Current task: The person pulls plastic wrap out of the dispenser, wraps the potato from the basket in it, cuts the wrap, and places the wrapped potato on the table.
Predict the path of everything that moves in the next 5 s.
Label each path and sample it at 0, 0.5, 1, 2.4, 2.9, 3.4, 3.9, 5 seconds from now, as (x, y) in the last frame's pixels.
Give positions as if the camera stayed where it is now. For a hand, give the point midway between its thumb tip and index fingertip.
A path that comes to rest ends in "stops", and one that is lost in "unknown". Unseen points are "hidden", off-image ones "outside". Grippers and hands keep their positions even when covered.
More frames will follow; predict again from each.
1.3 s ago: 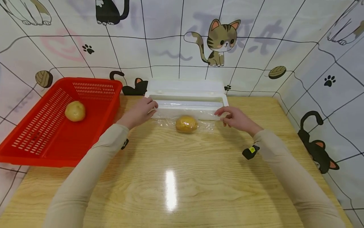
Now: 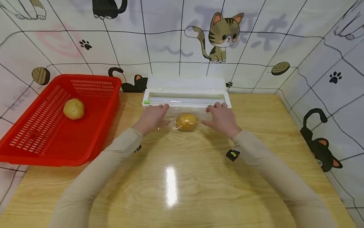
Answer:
yellow-brown potato: (187, 122) (187, 122) (187, 121) (188, 121) (191, 122) (191, 122) (192, 127) (193, 126)
sheet of clear plastic wrap: (186, 122) (187, 122) (187, 121) (189, 122) (191, 122) (193, 123) (195, 129) (195, 127)
left hand: (172, 117) (181, 118) (181, 122) (175, 124) (194, 119) (194, 121) stops
right hand: (207, 118) (200, 116) (200, 118) (207, 126) (202, 123) (208, 131) (205, 134) (209, 133)

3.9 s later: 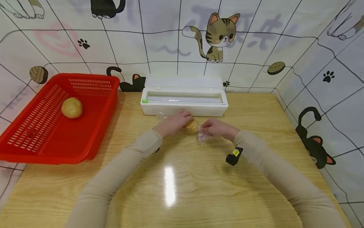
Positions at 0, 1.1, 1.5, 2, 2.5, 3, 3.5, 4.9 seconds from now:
right hand: (203, 132) (206, 131) (202, 134) (205, 133) (199, 133) (195, 124) (195, 126) (192, 117)

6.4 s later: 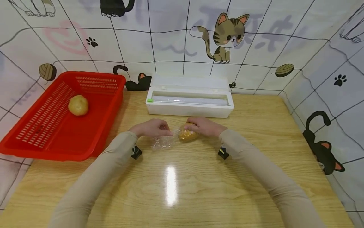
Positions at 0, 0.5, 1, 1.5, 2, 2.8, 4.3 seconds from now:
yellow-brown potato: (188, 133) (189, 133) (189, 132) (188, 132) (189, 130) (193, 135) (196, 132)
sheet of clear plastic wrap: (176, 136) (185, 133) (187, 132) (188, 132) (188, 128) (193, 133) (197, 128)
left hand: (173, 135) (178, 142) (177, 136) (182, 138) (184, 139) (195, 138) (200, 126)
right hand: (188, 128) (186, 127) (186, 126) (185, 125) (189, 122) (191, 125) (201, 124)

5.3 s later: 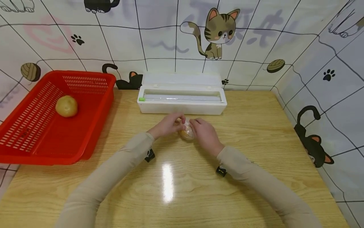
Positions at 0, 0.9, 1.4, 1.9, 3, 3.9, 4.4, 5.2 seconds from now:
right hand: (192, 123) (187, 121) (189, 124) (190, 127) (195, 132) (195, 131) (193, 133) (192, 129)

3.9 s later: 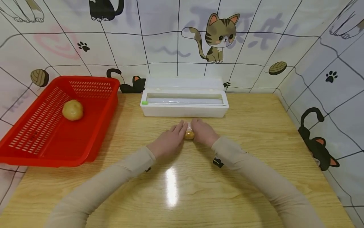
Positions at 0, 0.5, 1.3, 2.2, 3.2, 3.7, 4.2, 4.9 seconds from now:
yellow-brown potato: (189, 132) (192, 132) (193, 131) (184, 131) (181, 132) (182, 130) (183, 130) (180, 130)
sheet of clear plastic wrap: (189, 130) (192, 132) (193, 130) (184, 130) (181, 131) (182, 129) (183, 130) (180, 130)
left hand: (187, 131) (193, 133) (194, 129) (184, 133) (184, 131) (183, 130) (184, 129) (180, 133)
right hand: (197, 133) (195, 135) (194, 131) (186, 132) (184, 136) stops

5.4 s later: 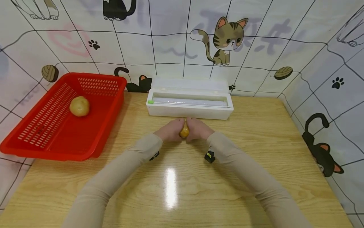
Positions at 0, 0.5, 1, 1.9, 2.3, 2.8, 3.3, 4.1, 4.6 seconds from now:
yellow-brown potato: (184, 130) (185, 130) (186, 129) (233, 124) (253, 118) (268, 115) (269, 116) stops
sheet of clear plastic wrap: (184, 130) (185, 130) (186, 129) (233, 124) (253, 118) (268, 115) (269, 116) stops
left hand: (185, 134) (185, 133) (187, 129) (169, 129) (166, 127) (164, 126) (164, 116) (163, 107) (163, 105)
right hand: (189, 134) (188, 133) (187, 131) (235, 125) (256, 118) (271, 113) (270, 106) (225, 107) (223, 105)

